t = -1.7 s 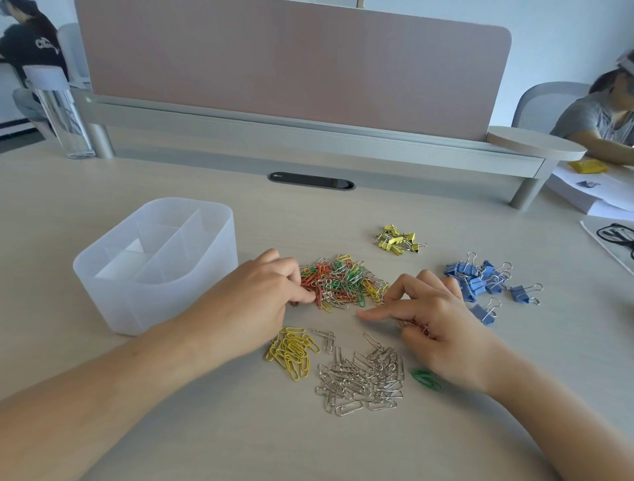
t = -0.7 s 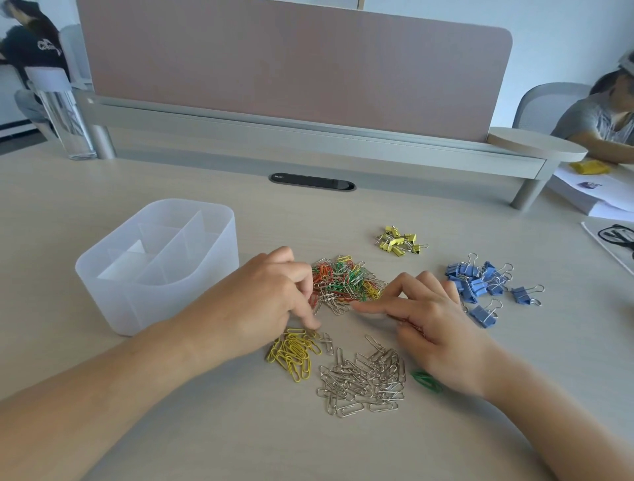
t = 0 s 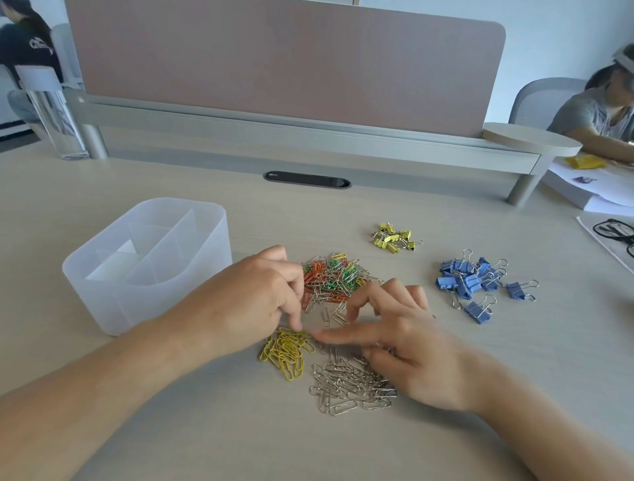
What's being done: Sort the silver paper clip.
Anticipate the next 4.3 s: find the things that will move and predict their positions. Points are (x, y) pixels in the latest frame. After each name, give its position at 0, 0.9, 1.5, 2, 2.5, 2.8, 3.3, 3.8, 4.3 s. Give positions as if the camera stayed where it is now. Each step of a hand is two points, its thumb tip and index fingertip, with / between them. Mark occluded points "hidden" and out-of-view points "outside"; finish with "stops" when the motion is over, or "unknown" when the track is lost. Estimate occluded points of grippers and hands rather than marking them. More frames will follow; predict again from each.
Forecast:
left hand: (275, 304)/(300, 328) (267, 299)/(321, 297) (284, 291)/(329, 310) (281, 290)/(335, 293) (284, 294)/(336, 299) (279, 299)/(328, 300) (282, 296)/(334, 295) (281, 297)/(333, 293) (302, 315)/(357, 330)
right hand: (368, 341)/(313, 333) (388, 314)/(340, 309) (394, 306)/(347, 290) (395, 315)/(346, 305) (396, 314)/(345, 301) (381, 321)/(337, 306) (397, 322)/(344, 324) (406, 303)/(358, 304) (415, 299)/(374, 314)

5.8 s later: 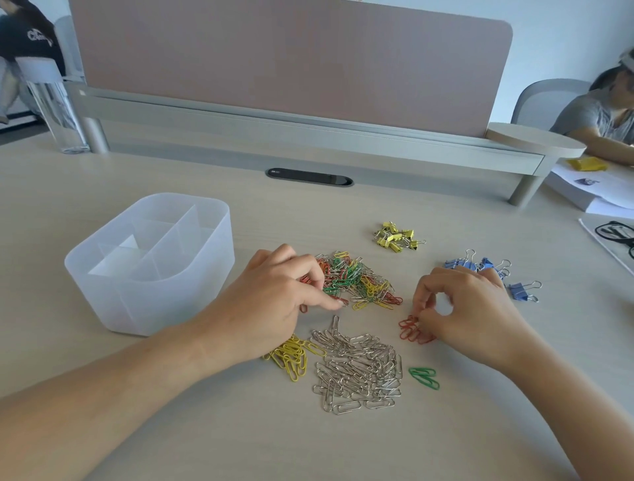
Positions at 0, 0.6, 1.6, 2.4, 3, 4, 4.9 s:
yellow paper clip: hidden hidden (378, 314) (346, 323) (321, 323) hidden hidden
left hand: (292, 286)/(342, 300) (299, 297)/(350, 318) (294, 318)/(331, 344) (293, 296)/(343, 312) (291, 296)/(347, 306) (300, 290)/(341, 303) (297, 302)/(340, 307)
right hand: (423, 311)/(421, 317) (432, 307)/(417, 318) (427, 309)/(385, 318) (399, 320)/(348, 312) (410, 309)/(358, 291) (392, 308)/(344, 294) (396, 307)/(349, 298)

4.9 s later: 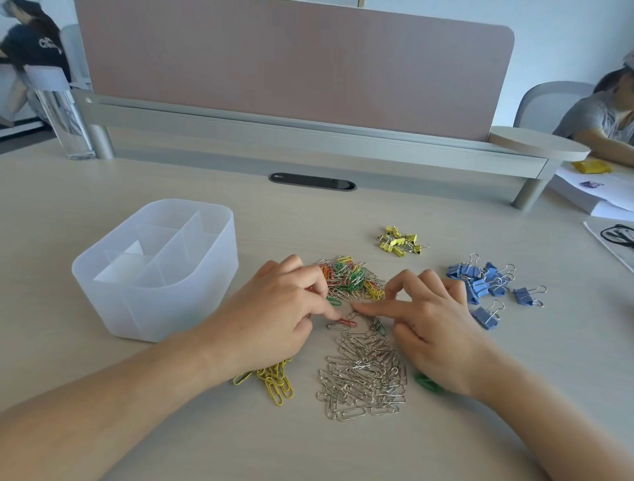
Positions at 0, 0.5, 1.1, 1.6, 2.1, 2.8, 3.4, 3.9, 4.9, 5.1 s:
green paper clip: (377, 326) (377, 326) (377, 326) (377, 326) (377, 326) (384, 335) (391, 337) stops
left hand: (301, 308)/(344, 312) (299, 298)/(340, 304) (307, 300)/(343, 285) (311, 311)/(355, 302) (312, 314)/(362, 304) (319, 325)/(372, 334) (353, 365)/(401, 350) (352, 373)/(408, 361) (341, 356)/(387, 360) (339, 354)/(388, 359)
right hand: (399, 313)/(353, 303) (396, 328)/(339, 319) (414, 309)/(361, 305) (440, 297)/(392, 294) (427, 309)/(385, 315) (422, 325)/(385, 340) (414, 324)/(395, 331) (410, 358)/(408, 335) (469, 268)/(470, 297) (450, 290)/(448, 319)

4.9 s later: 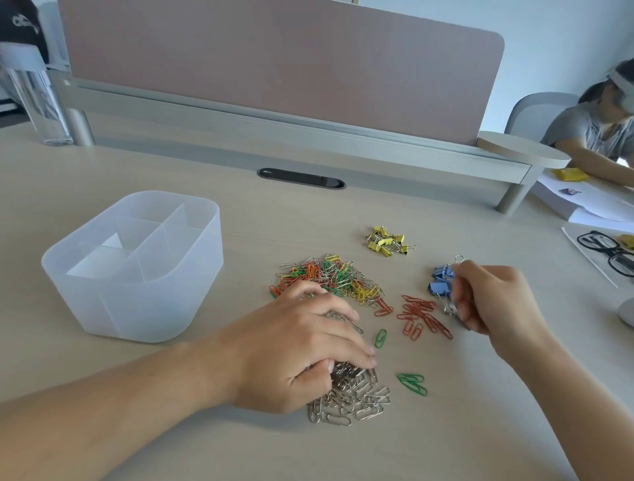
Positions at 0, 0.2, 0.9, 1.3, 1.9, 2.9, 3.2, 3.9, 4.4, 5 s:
red paper clip: (382, 307) (382, 307) (382, 307) (385, 308) (384, 311) (381, 313) (395, 298) (399, 291) (399, 291) hidden
left hand: (326, 356)/(372, 359) (325, 354)/(373, 359) (325, 349)/(374, 347) (325, 322)/(355, 301) (324, 316)/(356, 302) (324, 316)/(357, 304) (323, 313)/(357, 302) (315, 301)/(344, 290) (316, 313)/(349, 302) (319, 317)/(356, 307)
right hand: (455, 270)/(455, 298) (435, 291)/(433, 319) (418, 280)/(395, 271) (412, 303)/(382, 303) (378, 312)/(391, 311) (384, 311)/(387, 311) (393, 298)/(398, 302) (404, 308)/(369, 306) (411, 305)/(373, 299) (392, 322)/(356, 323)

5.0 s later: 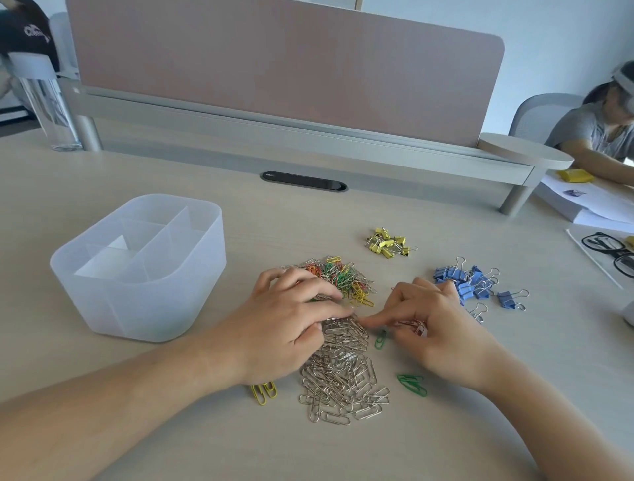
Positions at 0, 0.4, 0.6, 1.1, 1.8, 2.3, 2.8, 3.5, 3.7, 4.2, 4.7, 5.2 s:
green paper clip: (380, 339) (380, 339) (380, 339) (397, 357) (407, 370) hidden hidden hidden hidden hidden hidden hidden
tangled yellow paper clips: hidden hidden hidden hidden hidden hidden (364, 298) (364, 298) (360, 298) (356, 308) (351, 317) (328, 327)
yellow paper clip: hidden hidden (344, 305) (344, 305) (344, 305) (344, 305) (344, 305) (338, 327) (322, 324) (322, 326) hidden hidden
left hand: (318, 317)/(356, 307) (316, 313)/(353, 295) (311, 309)/(341, 306) (317, 334)/(358, 328) (298, 303)/(332, 311) (290, 306)/(324, 314) (310, 340)/(339, 340) (301, 310)/(345, 326) (295, 301)/(332, 314) (299, 308)/(338, 317) (300, 315)/(344, 322) (293, 308)/(333, 319)
right hand: (392, 323)/(355, 324) (396, 318)/(355, 314) (405, 312)/(361, 309) (408, 336)/(388, 347) (411, 314)/(362, 301) (394, 330)/(343, 327) (392, 333)/(352, 337) (395, 321)/(355, 324) (410, 314)/(366, 304) (414, 313)/(366, 302) (408, 328)/(364, 294) (402, 339)/(340, 327)

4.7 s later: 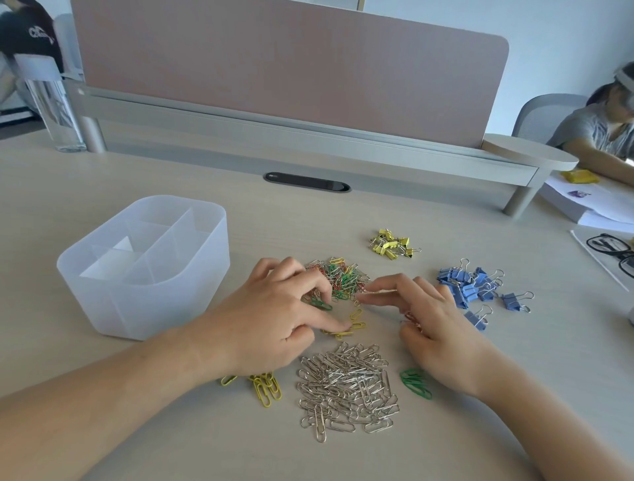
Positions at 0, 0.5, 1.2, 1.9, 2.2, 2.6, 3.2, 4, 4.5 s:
tangled yellow paper clips: (356, 319) (332, 329) (348, 327) (349, 319) (351, 315) (352, 322) (355, 311) (350, 302) (351, 309)
left hand: (304, 317)/(349, 324) (297, 310)/(338, 321) (311, 315)/(354, 319) (353, 322)/(347, 321) (348, 312)/(339, 316) (357, 324)/(347, 328) (353, 322)/(353, 318) (346, 310)/(348, 315) (356, 314)/(358, 318)
right hand: (413, 330)/(369, 296) (407, 341)/(345, 329) (353, 324)/(353, 324) (356, 315)/(356, 319) (362, 312)/(364, 310) (361, 317)/(366, 309) (360, 310)/(368, 306) (360, 310)/(354, 306) (355, 324)/(355, 315)

